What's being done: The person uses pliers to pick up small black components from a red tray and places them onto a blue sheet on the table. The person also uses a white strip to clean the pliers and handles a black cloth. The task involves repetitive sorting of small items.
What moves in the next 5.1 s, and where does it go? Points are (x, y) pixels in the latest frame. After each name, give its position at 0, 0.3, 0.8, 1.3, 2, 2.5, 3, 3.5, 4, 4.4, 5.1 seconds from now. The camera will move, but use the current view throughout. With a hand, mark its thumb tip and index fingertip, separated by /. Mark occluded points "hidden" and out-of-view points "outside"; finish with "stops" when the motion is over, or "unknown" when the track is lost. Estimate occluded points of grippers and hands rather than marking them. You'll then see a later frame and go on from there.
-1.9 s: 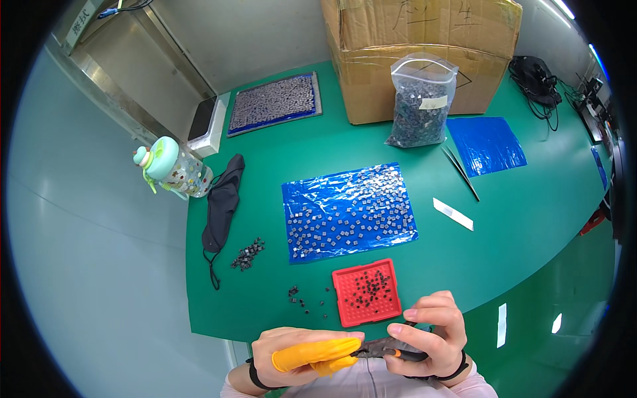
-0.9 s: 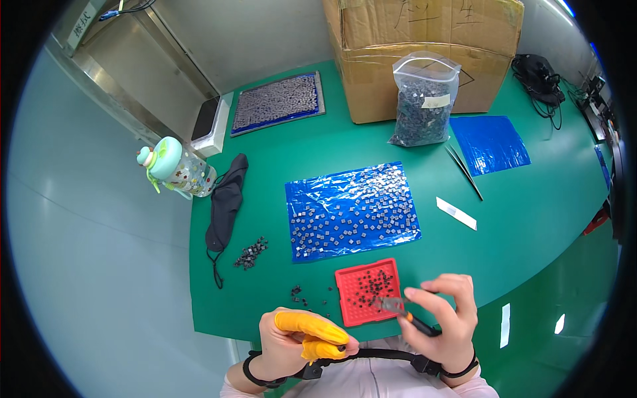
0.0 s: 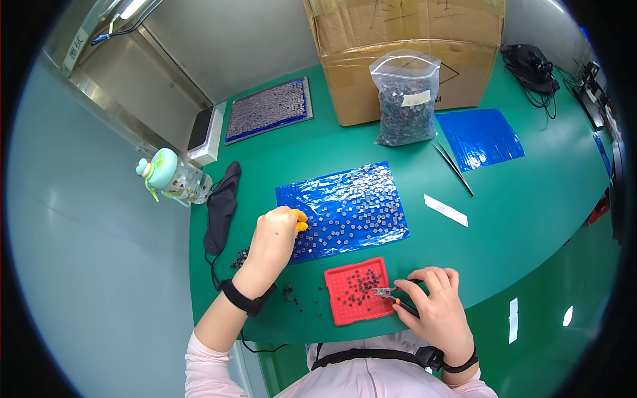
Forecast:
black and orange pliers: (396, 295) (395, 294) (393, 294) (389, 294) hidden hidden (381, 303) (393, 319) (394, 324) stops
left hand: (296, 225)/(301, 217) (294, 228)/(302, 218) (281, 256)/(283, 247) (282, 294)/(280, 285) (282, 296)/(283, 287) (287, 301)/(291, 292) (316, 310)/(320, 299) (349, 324)/(341, 299) (352, 329)/(348, 309) (343, 334)/(346, 315) (347, 332)/(345, 319)

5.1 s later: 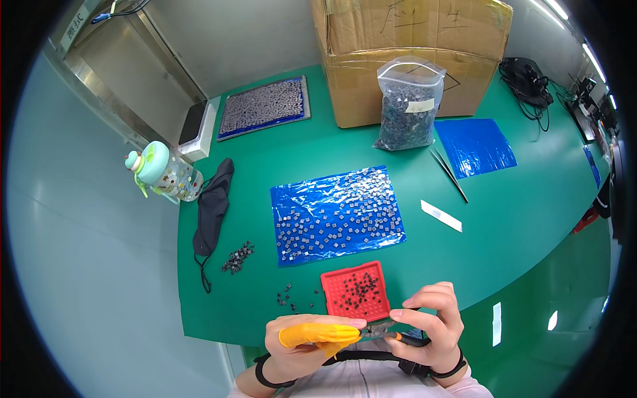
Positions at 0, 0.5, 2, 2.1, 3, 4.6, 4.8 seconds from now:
black and orange pliers: (392, 329) (390, 332) (398, 325) (400, 310) (394, 302) (384, 305) (393, 325)
small black component: (359, 333) (352, 334) (336, 328) (331, 324) hidden hidden hidden
left hand: (348, 337)/(348, 324) (350, 336)/(344, 318) (334, 318)/(329, 315) (324, 323)/(329, 310) (299, 218)/(302, 210) (297, 311)/(293, 298) (343, 333)/(338, 306)
right hand: (382, 338)/(393, 314) (379, 341)/(390, 317) (386, 334)/(396, 309) (395, 319)/(403, 295) (395, 311)/(399, 291) (384, 317)/(388, 292) (383, 337)/(390, 309)

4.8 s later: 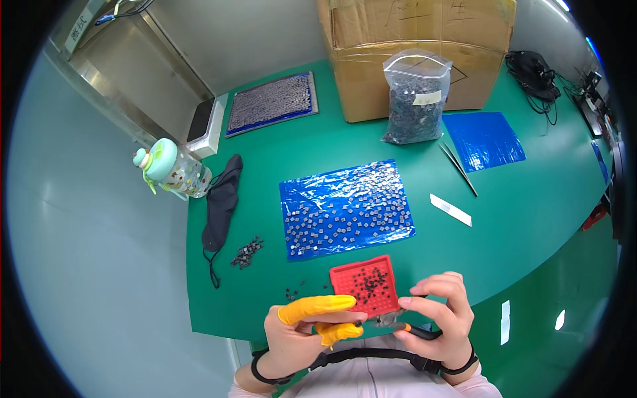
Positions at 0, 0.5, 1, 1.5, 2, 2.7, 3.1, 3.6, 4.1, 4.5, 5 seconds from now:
black and orange pliers: (403, 320) (407, 326) (406, 340) (407, 348) (408, 342) (411, 339) (408, 344) (401, 344) (406, 335) (409, 338) (402, 291)
small black component: (358, 323) (374, 328) (372, 347) (369, 356) (375, 349) (366, 343) (374, 355) (364, 350) (371, 339) (366, 340) hidden
left hand: (353, 328)/(349, 300) (332, 338)/(352, 317) (354, 344)/(366, 333) (367, 357)/(370, 353) (369, 355)/(375, 338) (366, 350)/(365, 332) (364, 346)/(361, 342) (357, 351)/(367, 341) (360, 349)/(361, 329) (363, 348)/(360, 327) (337, 309)/(341, 294)
right hand: (393, 332)/(401, 303) (399, 335)/(407, 310) (396, 348)/(404, 325) (395, 357)/(405, 338) (395, 353)/(408, 330) (396, 349)/(408, 324) (392, 355)/(404, 332) (389, 353)/(396, 329) (390, 343)/(402, 317) (395, 343)/(406, 320) (403, 302)/(409, 281)

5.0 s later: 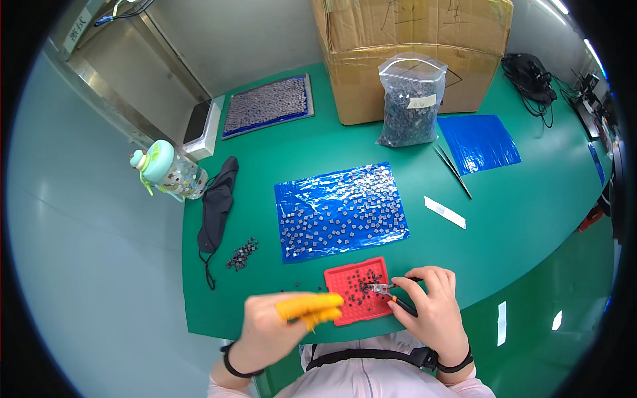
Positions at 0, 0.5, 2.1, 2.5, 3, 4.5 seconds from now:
black and orange pliers: (393, 293) (405, 291) (389, 295) (389, 313) (395, 327) (395, 334)
small black component: hidden hidden hidden (328, 319) (350, 325) (360, 336)
left hand: (328, 312)/(331, 297) (315, 224)/(315, 218) (280, 297)/(284, 288) (320, 327)/(319, 314) (352, 332)/(347, 310) (328, 340)/(343, 320)
right hand: (395, 304)/(400, 283) (405, 304)/(411, 284) (392, 307)/(396, 287) (384, 324)/(388, 298) (386, 334)/(396, 310) (388, 341)/(390, 318)

